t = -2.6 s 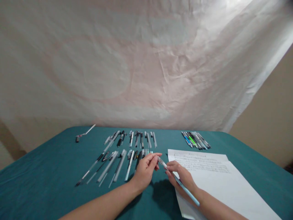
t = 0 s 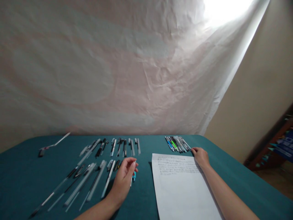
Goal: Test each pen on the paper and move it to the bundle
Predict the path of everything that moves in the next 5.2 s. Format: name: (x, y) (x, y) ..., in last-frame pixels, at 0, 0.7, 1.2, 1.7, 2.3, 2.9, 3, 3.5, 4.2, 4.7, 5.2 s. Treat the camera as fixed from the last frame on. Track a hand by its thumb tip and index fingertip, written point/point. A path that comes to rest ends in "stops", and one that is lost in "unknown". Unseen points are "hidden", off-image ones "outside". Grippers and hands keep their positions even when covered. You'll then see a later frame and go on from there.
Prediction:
white pen with light blue end: (188, 145) (182, 143) (185, 147) stops
clear frosted pen barrel: (139, 146) (139, 146) (139, 146) (145, 148) (140, 151) (137, 154) (127, 153) (122, 160) (124, 165) (125, 163) (126, 164)
black ink refill: hidden hidden hidden (144, 146) (137, 152) (155, 139) (150, 152) (152, 166) (136, 166) hidden hidden
left hand: (135, 163)/(136, 161) (134, 165)/(136, 163) (132, 165)/(135, 164) (133, 166)/(135, 164) (136, 165)/(136, 164) (137, 167)/(140, 165) (134, 163)/(135, 161) (132, 160)/(130, 161) (136, 165)/(135, 164) (132, 163)/(131, 161) (133, 163)/(132, 162)
right hand: (192, 150)/(192, 150) (181, 144)/(182, 143) (138, 149)/(141, 141) (145, 151)/(144, 148) (136, 162)/(137, 164) (154, 143)/(154, 145) (151, 154)/(152, 157) (155, 168)/(155, 172) (144, 163)/(145, 164) (141, 149)/(140, 149) (137, 146)/(135, 146)

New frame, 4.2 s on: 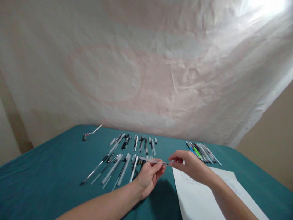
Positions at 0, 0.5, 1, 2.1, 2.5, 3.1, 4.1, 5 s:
clear frosted pen barrel: (151, 160) (150, 158) (151, 159) (152, 161) (156, 161) (159, 161) stops
small black pen end plug: (156, 143) (156, 143) (155, 143) (171, 166) (172, 166) (173, 167) (173, 170) hidden
left hand: (162, 163)/(160, 161) (157, 160)/(156, 158) (158, 160)/(157, 159) (161, 163)/(158, 160) (164, 165)/(161, 162) (165, 166)/(163, 163) (168, 169)/(167, 166) (168, 167)/(166, 166)
right hand: (172, 163)/(171, 163) (163, 148)/(162, 148) (158, 145)/(156, 144) (174, 168)/(171, 167) (173, 169)/(172, 167) (173, 170)/(172, 170) (174, 169)/(171, 178) (173, 170)/(170, 179)

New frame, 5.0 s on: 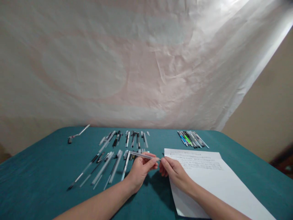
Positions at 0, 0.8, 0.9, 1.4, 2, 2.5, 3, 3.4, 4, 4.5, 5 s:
clear frosted pen barrel: (146, 156) (146, 156) (146, 156) (145, 156) (146, 156) (147, 156) (168, 163) (201, 157) (212, 164) stops
small black pen end plug: hidden hidden hidden hidden hidden hidden (174, 178) (212, 152) (225, 161) (222, 163) (223, 163)
left hand: (157, 159)/(156, 158) (157, 160)/(156, 159) (157, 160)/(156, 158) (158, 160)/(156, 159) (158, 161)/(157, 160) (158, 161)/(158, 160) (167, 174)/(171, 182) (173, 199)/(180, 184) stops
right hand: (162, 161)/(161, 169) (162, 161)/(161, 168) (163, 160)/(161, 168) (162, 161)/(161, 171) (163, 158)/(162, 170) (163, 158)/(162, 173) (168, 161)/(159, 153) (191, 156)/(192, 160) (199, 163)/(201, 168) stops

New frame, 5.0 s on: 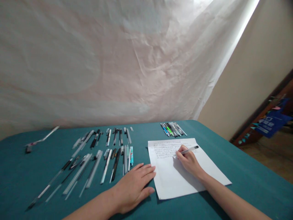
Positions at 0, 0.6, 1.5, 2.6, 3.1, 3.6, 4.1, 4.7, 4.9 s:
clear frosted pen barrel: (188, 150) (187, 151) (187, 149) (133, 131) (160, 175) (160, 183) (174, 194) (165, 188) (163, 186)
small black pen end plug: (196, 147) (196, 148) (200, 147) hidden (164, 189) (162, 197) (186, 200) (180, 193) (178, 191)
clear pen cap: (131, 129) (131, 129) (131, 129) (133, 130) (146, 162) (147, 163) (144, 164) (145, 165) (146, 166)
right hand: (178, 153)/(180, 157) (177, 152)/(180, 156) (177, 148)/(177, 152) (133, 134)/(131, 129) (150, 166)/(147, 159) (151, 172)/(146, 165) (158, 177)/(151, 173) (154, 174)/(154, 176) (152, 173)/(151, 173)

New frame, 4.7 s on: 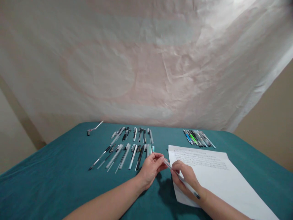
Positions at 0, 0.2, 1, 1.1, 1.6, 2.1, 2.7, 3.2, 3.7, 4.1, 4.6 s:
clear frosted pen barrel: (183, 180) (181, 179) (180, 179) (181, 178) (178, 164) (176, 155) (211, 139) (208, 138) (207, 141) stops
small black pen end plug: (198, 197) (196, 194) (194, 195) (195, 193) (193, 174) hidden hidden hidden hidden hidden hidden
clear pen cap: (166, 162) (166, 163) (166, 161) (167, 161) (163, 157) (162, 150) (207, 133) hidden hidden hidden hidden
left hand: (163, 157)/(163, 157) (164, 157)/(164, 157) (165, 159)/(166, 156) (165, 159)/(165, 156) (160, 154)/(158, 153) (159, 153)/(157, 150) (159, 158)/(159, 154) (158, 161)/(161, 159) (151, 158)/(153, 152) (149, 158)/(149, 149) (150, 158)/(150, 149)
right hand: (174, 172)/(173, 173) (171, 171)/(170, 170) (172, 170)/(170, 171) (171, 169)/(170, 170) (180, 167)/(180, 168) (187, 157)/(186, 160) (215, 143)/(217, 146) (210, 138)/(212, 141) (158, 155)/(154, 155) (159, 164)/(151, 164) (160, 163)/(154, 163)

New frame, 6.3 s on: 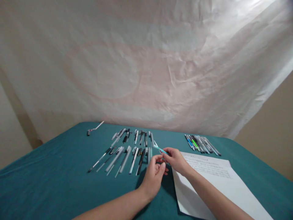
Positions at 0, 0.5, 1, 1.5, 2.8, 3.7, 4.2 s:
turquoise pen barrel: (162, 151) (160, 158) (165, 161) stops
white pen refill: (159, 149) (154, 154) (175, 139) (168, 146) (168, 152) stops
translucent pen front section: (151, 153) (151, 153) (151, 153) (151, 153) hidden (174, 135) (171, 141)
left hand: (165, 164)/(164, 159) (154, 154)/(155, 157) (166, 164)/(165, 163) (164, 164)/(163, 161) (166, 165)/(167, 165) stops
right hand: (162, 154)/(161, 156) (163, 162)/(159, 161) (174, 143)/(172, 143) (166, 153)/(167, 154) (154, 153)/(154, 148) (174, 136)/(173, 136) (171, 143)/(169, 142)

